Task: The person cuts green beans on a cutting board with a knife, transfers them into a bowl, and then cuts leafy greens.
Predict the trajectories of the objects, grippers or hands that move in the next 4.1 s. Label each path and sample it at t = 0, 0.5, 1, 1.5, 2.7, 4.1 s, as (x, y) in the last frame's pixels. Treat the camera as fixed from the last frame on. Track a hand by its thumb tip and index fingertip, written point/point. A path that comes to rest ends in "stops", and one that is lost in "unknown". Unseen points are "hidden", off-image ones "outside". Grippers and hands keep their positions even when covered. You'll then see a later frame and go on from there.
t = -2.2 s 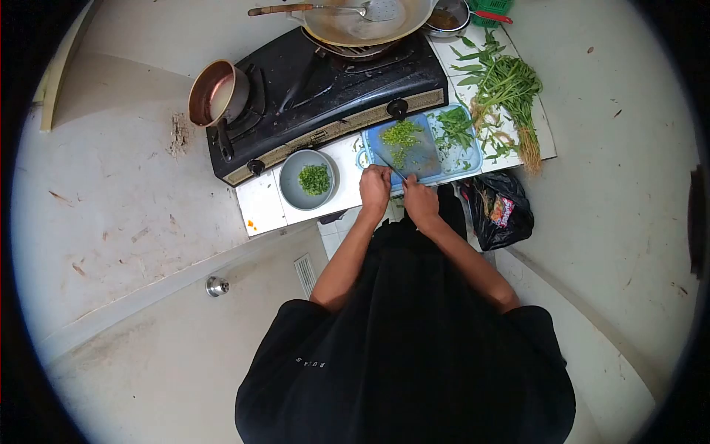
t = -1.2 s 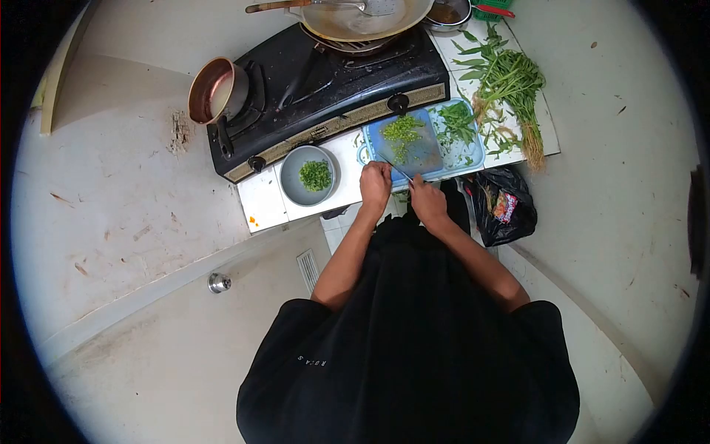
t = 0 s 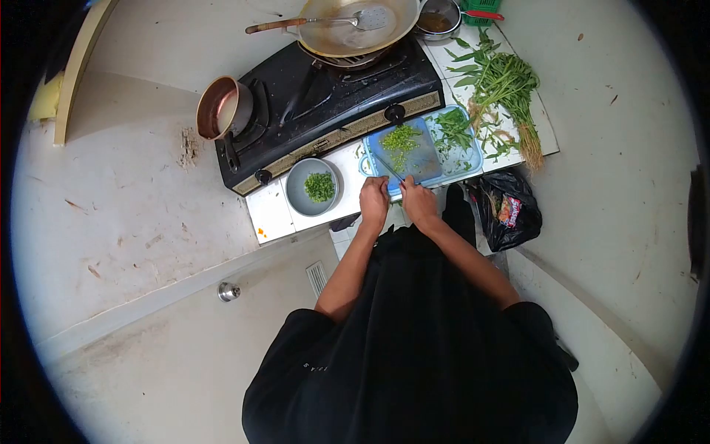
kitchen knife: (393, 173) (401, 180) (397, 176) (397, 180) (398, 180) (431, 145)
left hand: (385, 179)/(385, 176) (386, 175)/(386, 173) (386, 172)/(387, 172) (386, 174)/(385, 173) (385, 174)/(385, 174) (405, 147)/(396, 128)
right hand: (400, 183)/(409, 184) (410, 195)/(419, 192) (406, 189)/(416, 187) (404, 193)/(414, 189) (406, 192)/(415, 191) (438, 158)/(442, 151)

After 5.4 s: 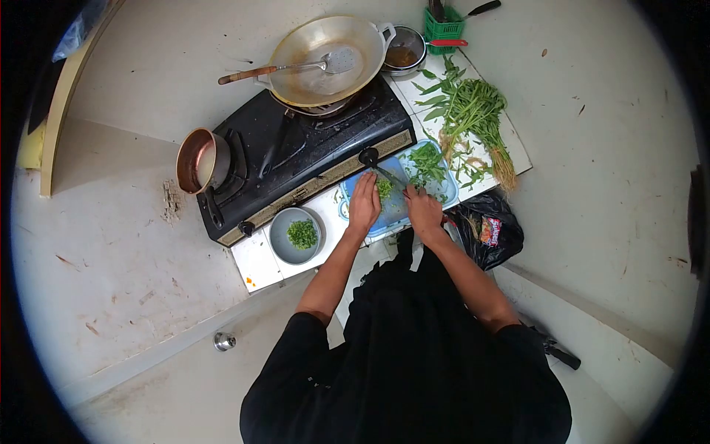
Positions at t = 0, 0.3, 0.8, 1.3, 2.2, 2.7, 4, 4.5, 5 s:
kitchen knife: (396, 181) (391, 191) (404, 200) (404, 210) (419, 206) (417, 201) (411, 202) (404, 196) (404, 203)
chopped green beans: (383, 188) (377, 194) (383, 191) (389, 196) (385, 194) (383, 188) (292, 237) stops
left hand: (375, 184)/(374, 172) (363, 185)/(362, 172) (376, 193)/(378, 178) (385, 190)/(377, 172) (392, 199)/(392, 186) (379, 184)/(382, 172) (283, 224)/(284, 228) (311, 209)/(308, 202) (388, 190)/(371, 175)
right hand: (407, 197)/(410, 188) (404, 204)/(405, 193) (410, 210)/(412, 201) (407, 218)/(411, 205) (417, 214)/(424, 204) (418, 214)/(424, 204) (413, 215)/(419, 202) (409, 209)/(415, 193) (408, 218)/(409, 203)

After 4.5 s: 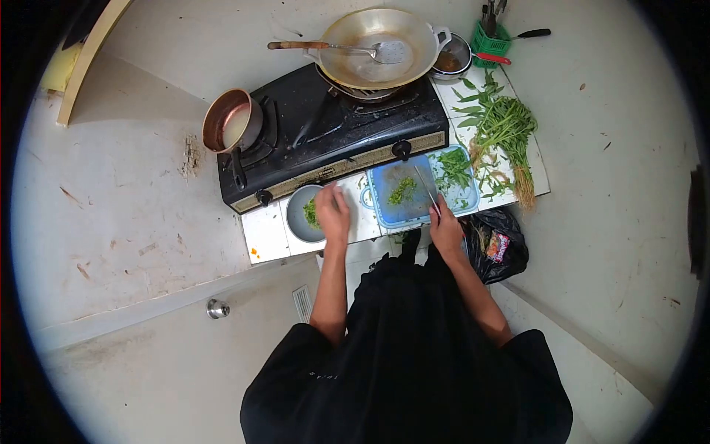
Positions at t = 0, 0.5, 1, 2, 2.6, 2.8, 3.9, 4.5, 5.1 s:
kitchen knife: (429, 194) (428, 201) (438, 198) (434, 203) (428, 199) (431, 201) (428, 195) (437, 202) (436, 211)
chopped green beans: (312, 212) (312, 212) (312, 212) (327, 205) (319, 207) (327, 204) (337, 207) stops
left hand: (337, 189)/(336, 182) (415, 185)/(401, 168) (407, 198)/(412, 184) (324, 191)/(327, 184) (338, 207)/(340, 205) (346, 200)/(347, 201) (417, 196)/(394, 178) (417, 196)/(412, 177) (405, 201)/(410, 190)
right hand: (432, 207)/(440, 193) (430, 216)/(433, 202) (439, 212)/(443, 199) (436, 217)/(440, 207) (431, 215)/(434, 203) (433, 216)/(437, 204) (430, 205)/(432, 192) (441, 218)/(444, 210) (439, 227)/(442, 221)

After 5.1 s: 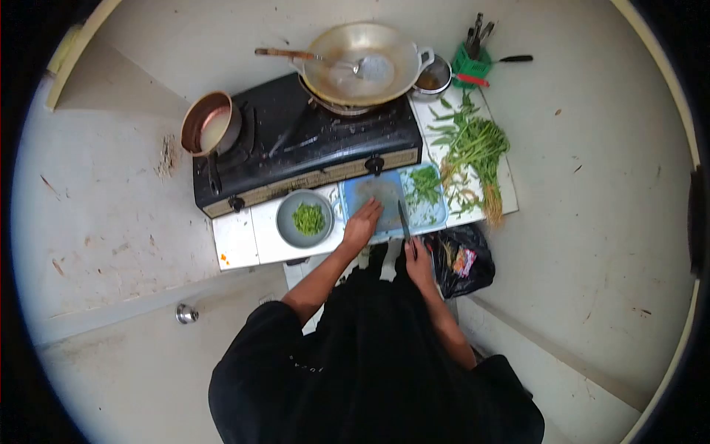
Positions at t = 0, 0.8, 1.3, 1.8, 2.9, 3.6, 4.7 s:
kitchen knife: (405, 225) (408, 219) (402, 215) (387, 211) (400, 215) (399, 222) (431, 196)
left hand: (375, 215)/(380, 205) (371, 201)/(377, 191) (310, 203)/(310, 197) (297, 209)/(296, 210) (377, 215)/(376, 198) (340, 204)/(344, 195) (299, 202)/(296, 195)
right hand: (407, 242)/(410, 235) (411, 236)/(414, 228) (403, 232)/(406, 222) (390, 229)/(392, 216) (401, 234)/(406, 222) (401, 240)/(405, 227) (434, 216)/(436, 206)

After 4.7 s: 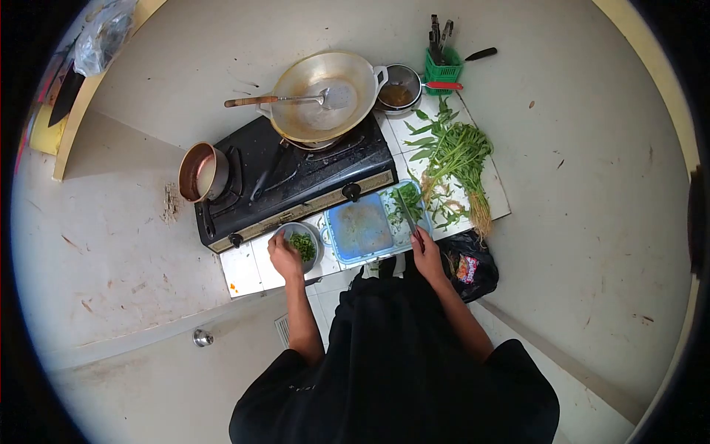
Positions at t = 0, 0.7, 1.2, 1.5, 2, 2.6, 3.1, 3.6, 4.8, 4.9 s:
kitchen knife: (408, 215) (447, 204) (446, 203) (444, 202) (444, 202) (445, 205) (449, 206) (447, 206) (434, 211) (433, 208)
small bunch of leafy greens: (406, 201) (407, 198) (392, 201) (387, 201) (404, 196) (406, 196) (402, 196) (395, 196) (362, 208) (358, 215)
left hand: (285, 236)/(281, 229) (409, 203)/(405, 197) (389, 200)/(389, 198) (382, 203)/(383, 199) (402, 188)/(401, 190) (406, 192)/(403, 191) (399, 186)/(398, 187) (392, 188)/(393, 191) (367, 202)/(365, 202) (390, 198)/(386, 199)
right hand: (412, 235)/(415, 224) (446, 222)/(449, 213) (448, 223)/(450, 215) (445, 220)/(449, 212) (446, 221)/(449, 213) (447, 223)/(450, 215) (451, 224)/(455, 217) (450, 224)/(454, 216) (437, 224)/(439, 215) (437, 224)/(439, 216)

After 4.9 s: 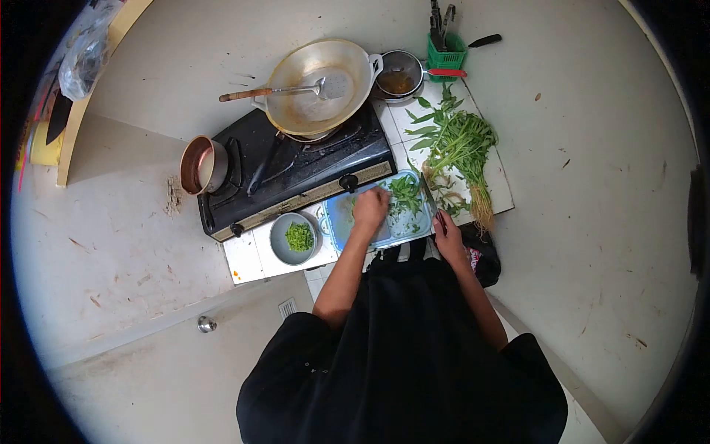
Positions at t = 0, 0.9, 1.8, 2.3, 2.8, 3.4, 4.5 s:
left hand: (387, 190)/(383, 190) (375, 194)/(375, 191) (353, 212)/(350, 208) (349, 211)/(352, 206) (351, 205)/(352, 204) (354, 212)/(355, 205) (358, 208)/(355, 205)

